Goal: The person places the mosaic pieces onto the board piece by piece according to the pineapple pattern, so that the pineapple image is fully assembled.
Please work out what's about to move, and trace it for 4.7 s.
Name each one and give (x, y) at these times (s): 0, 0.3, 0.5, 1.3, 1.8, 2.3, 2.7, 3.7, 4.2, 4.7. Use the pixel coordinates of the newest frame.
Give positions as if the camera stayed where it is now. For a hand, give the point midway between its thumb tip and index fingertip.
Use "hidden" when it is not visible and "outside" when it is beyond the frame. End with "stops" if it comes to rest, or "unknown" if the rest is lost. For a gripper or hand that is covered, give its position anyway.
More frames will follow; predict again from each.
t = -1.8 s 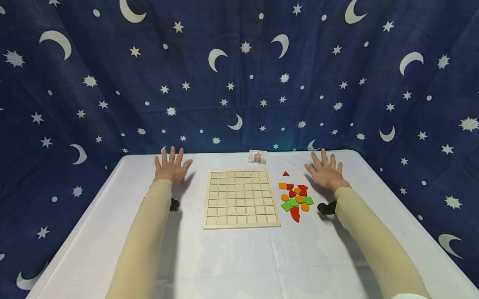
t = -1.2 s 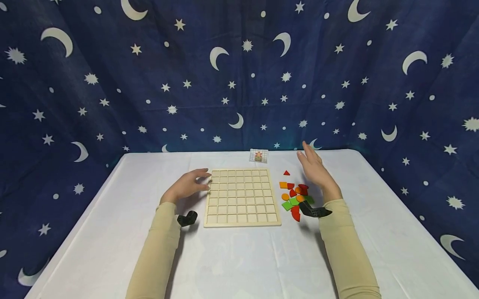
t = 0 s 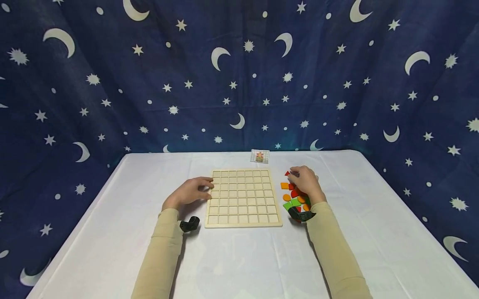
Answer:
red triangle tile: (287, 174) (288, 174) (287, 175) (241, 178) stops
orange square tile: (284, 186) (284, 186) (284, 186) hidden hidden hidden hidden (284, 184) (252, 184) (241, 186)
right hand: (293, 172) (290, 174) (290, 174) (242, 179) (242, 180) (242, 180) (268, 167) (285, 185) (252, 184) (241, 188)

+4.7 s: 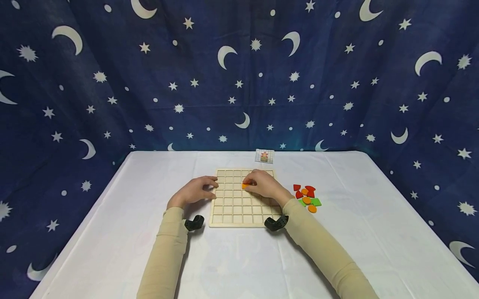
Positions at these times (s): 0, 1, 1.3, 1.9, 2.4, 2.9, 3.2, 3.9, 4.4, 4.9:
red quarter-circle tile: (296, 188) (296, 188) (296, 187) (296, 187) (293, 184) (290, 183) (290, 182) (255, 185) stops
right hand: (245, 187) (246, 186) (262, 179) (297, 186) (295, 187) (290, 186) (289, 185) (255, 188) (254, 187) (275, 178)

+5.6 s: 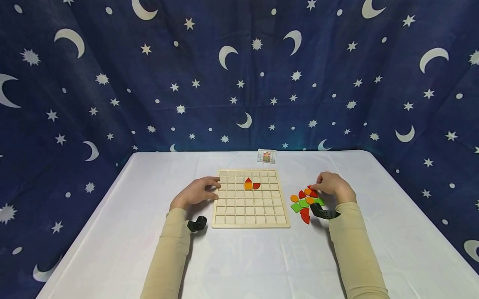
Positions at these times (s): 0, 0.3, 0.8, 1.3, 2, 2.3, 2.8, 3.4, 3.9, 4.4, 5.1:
red quarter-circle tile: (306, 184) (305, 183) (299, 181) (276, 180) (240, 185) stops
orange round tile: (294, 199) (294, 199) (294, 199) (294, 199) (294, 199) (294, 199) (294, 199) (294, 199) (294, 199) (293, 197) (272, 186)

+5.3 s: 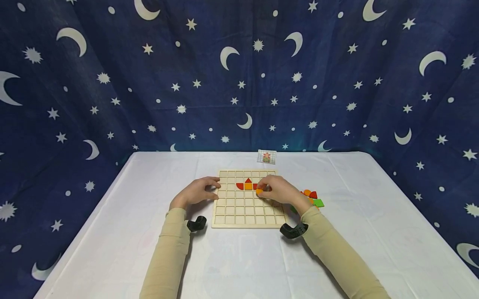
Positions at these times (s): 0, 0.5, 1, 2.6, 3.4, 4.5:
orange round tile: (260, 192) (248, 194) stops
right hand: (260, 193) (249, 196) (264, 189) (312, 194) (318, 190) (315, 191)

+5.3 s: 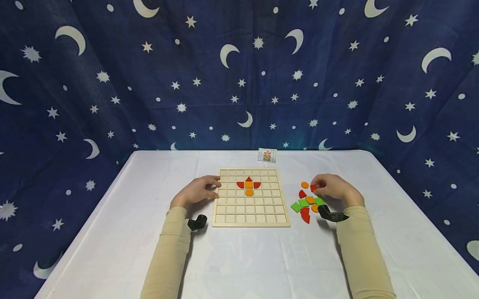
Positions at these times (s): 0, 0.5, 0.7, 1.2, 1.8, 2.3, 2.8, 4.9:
red quarter-circle tile: (314, 188) (303, 181) (278, 187) (258, 192) stops
right hand: (315, 192) (303, 186) (280, 189) (259, 194) (261, 193) (294, 179) (311, 187) (299, 193)

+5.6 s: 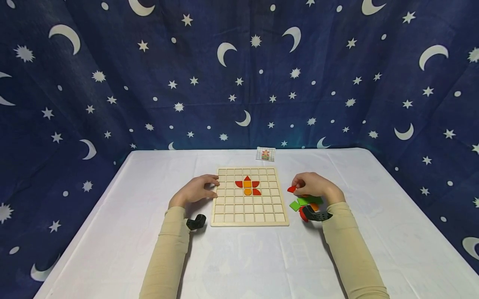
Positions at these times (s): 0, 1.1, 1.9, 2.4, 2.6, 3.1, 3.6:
red quarter-circle tile: (292, 189) (246, 191) (239, 191) stops
right hand: (296, 192) (249, 192) (239, 194) (250, 182) (273, 172) (298, 178) (306, 184)

